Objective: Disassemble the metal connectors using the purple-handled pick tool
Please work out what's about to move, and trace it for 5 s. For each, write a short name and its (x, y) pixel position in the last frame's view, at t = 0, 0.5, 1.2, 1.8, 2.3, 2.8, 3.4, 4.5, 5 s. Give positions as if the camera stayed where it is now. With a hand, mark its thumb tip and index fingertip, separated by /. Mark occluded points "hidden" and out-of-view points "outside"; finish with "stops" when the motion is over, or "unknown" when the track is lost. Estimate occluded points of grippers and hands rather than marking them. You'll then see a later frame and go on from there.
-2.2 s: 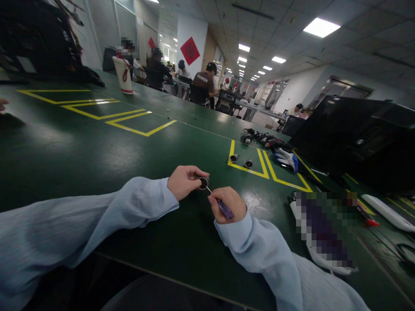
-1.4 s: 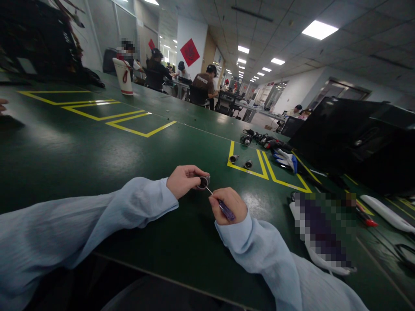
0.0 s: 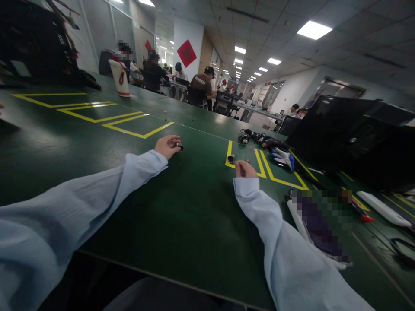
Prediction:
purple-handled pick tool: (243, 168) (236, 175) (228, 185) (222, 195) (229, 201) (245, 201) (241, 198) (228, 212) (228, 211)
metal connector: (247, 162) (236, 172) (219, 188) (213, 191) (217, 194) (210, 179) (212, 181) (210, 183) (209, 183)
left hand: (182, 150)/(181, 140) (177, 141)/(173, 129) (213, 208)/(219, 190) (207, 205)/(214, 201) (203, 204)/(212, 208) (208, 183)/(204, 174) (211, 185)/(212, 174) (213, 185)/(211, 178) (212, 185)/(212, 179)

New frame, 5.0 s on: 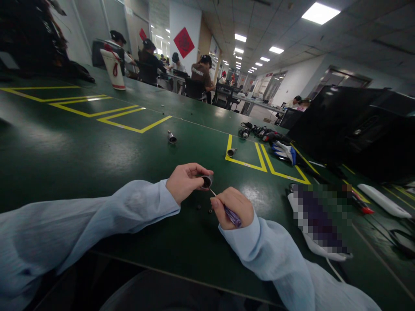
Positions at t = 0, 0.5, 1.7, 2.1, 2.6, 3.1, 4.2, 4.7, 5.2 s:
purple-handled pick tool: (228, 210) (230, 208) (242, 198) (238, 198) (240, 203) (229, 209) (232, 202) (236, 199) (236, 202)
small dark ring: (210, 211) (210, 211) (210, 211) (210, 213) (211, 181) hidden hidden hidden hidden
small dark ring: (199, 207) (199, 207) (199, 207) (199, 207) (199, 207) (199, 207) (199, 207) (199, 207) (205, 214)
right hand: (214, 201)/(211, 210) (215, 198)/(212, 207) (228, 184)/(233, 211) (222, 186)/(227, 210) (229, 192)/(224, 205) (216, 200)/(215, 210) (215, 191)/(219, 213) (220, 188)/(222, 209) (219, 191)/(225, 213)

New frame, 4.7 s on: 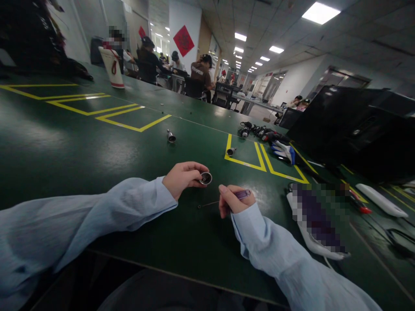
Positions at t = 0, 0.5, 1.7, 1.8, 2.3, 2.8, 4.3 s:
purple-handled pick tool: (235, 196) (235, 199) (227, 212) (228, 212) (231, 213) (227, 212) (229, 189)
metal connector: (206, 178) (206, 179) (204, 182) (205, 181) (204, 180) (152, 133) (160, 135)
left hand: (204, 177)/(208, 171) (204, 178)/(208, 171) (209, 181)/(211, 176) (210, 181)/(212, 176) (209, 176)/(210, 173) (152, 135)/(154, 122) (161, 141)/(163, 135)
right hand: (219, 185)/(221, 206) (218, 188)/(223, 210) (213, 202)/(213, 211) (214, 203)/(213, 211) (217, 204)/(214, 211) (212, 203)/(212, 211) (221, 194)/(220, 186)

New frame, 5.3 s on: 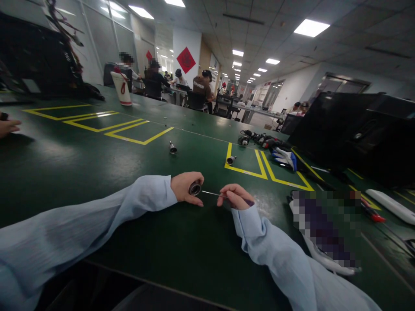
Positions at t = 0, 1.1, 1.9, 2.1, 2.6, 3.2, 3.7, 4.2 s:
purple-handled pick tool: (232, 198) (229, 196) (226, 193) (225, 192) (224, 191) (223, 190) (224, 190) (224, 194)
left hand: (202, 205)/(198, 188) (210, 188)/(203, 187) (210, 186)/(202, 186) (210, 185)/(201, 186) (207, 186)/(201, 185) (206, 186)/(200, 185) (207, 187)/(200, 186) (208, 192)/(201, 191)
right hand: (226, 193)/(221, 195) (220, 189)/(218, 194) (217, 187)/(216, 193) (217, 187)/(215, 192) (216, 186)/(215, 191) (216, 185)/(213, 191) (217, 185)/(214, 190) (217, 189)/(215, 194)

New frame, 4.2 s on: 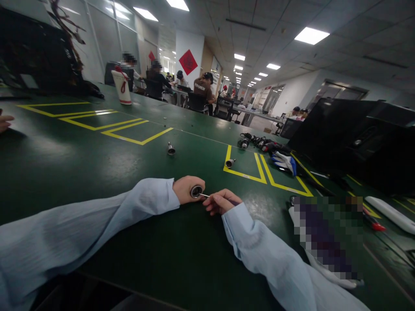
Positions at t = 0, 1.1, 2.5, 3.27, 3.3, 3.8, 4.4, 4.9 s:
left hand: (205, 198)/(198, 196) (206, 205)/(200, 200) (205, 206)/(198, 201) (206, 203)/(199, 199) (206, 203)/(199, 199) (207, 205)/(200, 196) (207, 206)/(204, 199) (205, 207)/(200, 201)

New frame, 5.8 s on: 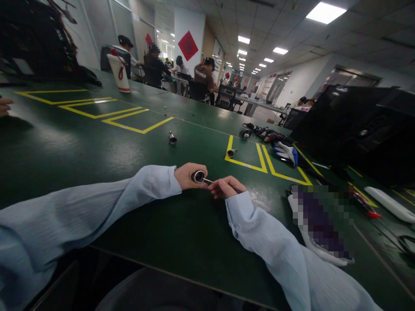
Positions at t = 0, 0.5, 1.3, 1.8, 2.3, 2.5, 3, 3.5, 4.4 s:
purple-handled pick tool: (224, 187) (229, 192) (228, 192) (221, 194) (216, 181) (210, 178) (252, 158) (245, 167) (225, 192)
metal connector: (172, 138) (172, 138) (172, 138) (172, 138) (172, 138) (172, 138) (172, 138) (174, 140) (192, 179)
metal connector: (198, 176) (196, 169) (196, 168) (194, 164) (202, 178) (201, 177) (248, 156) (252, 157) (248, 157)
left hand: (208, 187)/(202, 181) (209, 180)/(203, 174) (209, 178)/(203, 172) (208, 173)/(202, 169) (208, 188)/(211, 177) (205, 185)/(211, 174) (185, 149)/(182, 135) (177, 144)/(178, 136) (200, 189)/(203, 178)
right hand: (219, 180)/(216, 187) (218, 186)/(213, 187) (217, 188)/(211, 190) (210, 192)/(207, 194) (200, 187)/(209, 179) (197, 183)/(204, 178) (244, 155)/(248, 155) (257, 150)/(257, 149) (214, 181)/(209, 190)

